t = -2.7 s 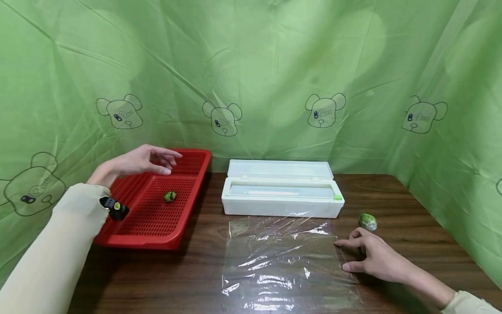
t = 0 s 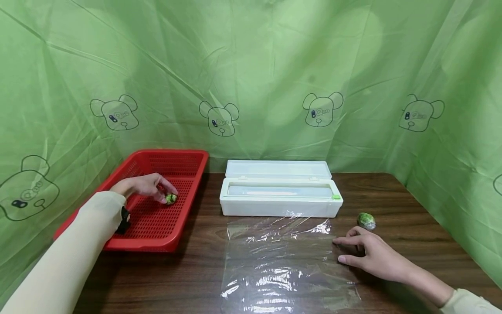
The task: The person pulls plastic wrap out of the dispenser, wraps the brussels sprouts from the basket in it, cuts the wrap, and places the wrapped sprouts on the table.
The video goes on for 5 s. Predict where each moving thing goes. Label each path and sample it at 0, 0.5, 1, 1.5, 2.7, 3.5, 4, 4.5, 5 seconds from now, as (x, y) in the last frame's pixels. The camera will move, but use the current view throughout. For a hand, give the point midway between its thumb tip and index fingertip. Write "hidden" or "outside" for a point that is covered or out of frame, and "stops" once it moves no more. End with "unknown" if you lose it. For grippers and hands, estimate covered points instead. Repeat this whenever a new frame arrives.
green brussels sprout: (171, 199) (171, 197) (172, 191) (175, 186) (198, 181) (233, 207) (262, 248) (283, 278) (288, 285)
left hand: (169, 199) (168, 196) (168, 191) (172, 186) (195, 182) (232, 211) (263, 254) (283, 282) (289, 291)
right hand: (337, 251) (336, 252) (336, 253) (335, 253) (331, 255) stops

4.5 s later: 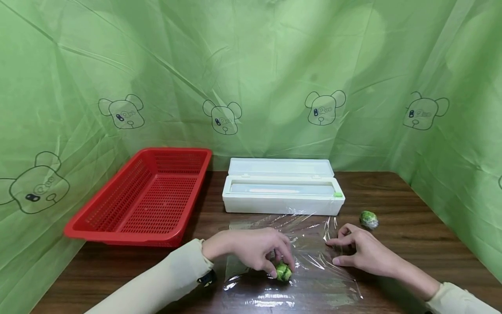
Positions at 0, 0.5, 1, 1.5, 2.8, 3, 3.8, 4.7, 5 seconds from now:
clear plastic wrap sheet: (291, 260) (291, 260) (291, 260) (291, 260) (287, 258) (288, 256) (289, 251) stops
left hand: (283, 278) (289, 286) (289, 284) (289, 283) (228, 307) (228, 304) (229, 285) (282, 302) (290, 288)
right hand: (329, 254) (328, 254) (331, 253) (337, 258) (351, 309) (351, 306) (349, 283) (341, 275) (343, 276)

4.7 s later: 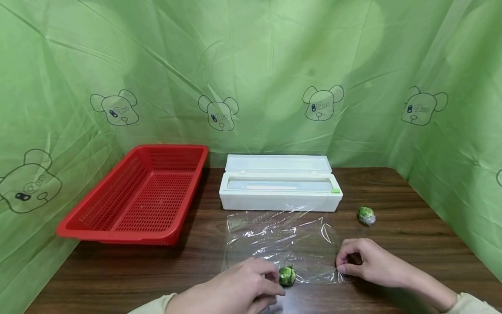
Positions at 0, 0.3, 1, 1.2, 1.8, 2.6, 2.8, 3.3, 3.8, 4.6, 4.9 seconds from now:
green brussels sprout: (286, 277) (289, 275) (288, 273) (288, 273) (286, 272) (285, 268) (285, 266) (285, 263) (285, 260) (282, 256) (282, 253)
clear plastic wrap sheet: (283, 248) (284, 247) (285, 245) (286, 244) (285, 242) (284, 240) (283, 239) (283, 237) (283, 236) stops
left hand: (279, 300) (288, 286) (286, 275) (285, 273) (285, 269) (283, 273) (284, 272) (283, 266) (284, 263) (281, 253) (279, 253)
right hand: (339, 272) (341, 273) (302, 282) (294, 281) (287, 276) (286, 269) (286, 268) (287, 264) (289, 254) (284, 261) (283, 257)

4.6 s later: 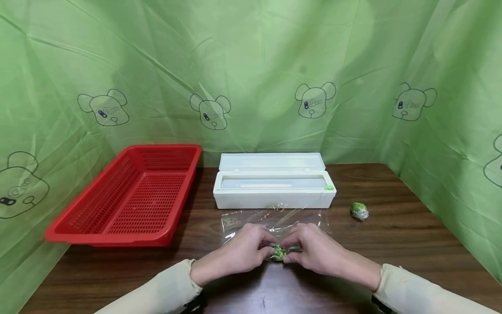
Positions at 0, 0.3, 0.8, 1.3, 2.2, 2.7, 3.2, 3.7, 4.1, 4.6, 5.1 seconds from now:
green brussels sprout: (278, 254) (277, 251) (275, 248) (275, 244) (274, 239) (274, 235) (273, 233) (275, 229) (274, 226) (273, 222) (273, 220)
clear plastic wrap sheet: (278, 231) (277, 230) (274, 228) (275, 227) (275, 225) (272, 224) (273, 223) (275, 222) stops
left hand: (276, 251) (275, 251) (275, 255) (273, 246) (271, 238) (270, 240) (271, 236) (272, 231) (271, 228) (271, 227) (271, 222)
right hand: (280, 259) (278, 255) (277, 248) (277, 242) (275, 243) (275, 237) (275, 234) (276, 233) (274, 230) (274, 224) (275, 222)

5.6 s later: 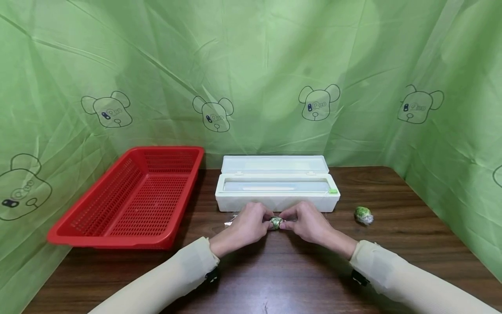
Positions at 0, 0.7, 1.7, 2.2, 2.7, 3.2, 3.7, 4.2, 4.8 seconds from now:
green cutter slider: (333, 191) (333, 191) (333, 191) (333, 191) (335, 191) (335, 190) (330, 191) (324, 191) (315, 191)
left hand: (273, 223) (274, 223) (323, 194) (326, 191) (337, 190) (337, 192) (333, 192) (325, 192) (316, 193)
right hand: (278, 226) (283, 222) (334, 191) (330, 191) stops

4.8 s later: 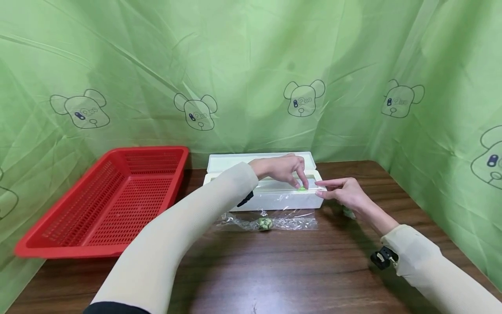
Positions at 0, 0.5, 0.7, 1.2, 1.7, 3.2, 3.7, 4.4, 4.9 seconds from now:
green cutter slider: (302, 188) (294, 189) (289, 189) (278, 190) (270, 189) (238, 191) (232, 191) (218, 192) (209, 193)
left hand: (303, 190) (295, 190) (291, 190) (278, 191) (269, 191) (238, 192) (231, 193) (216, 193) (207, 193)

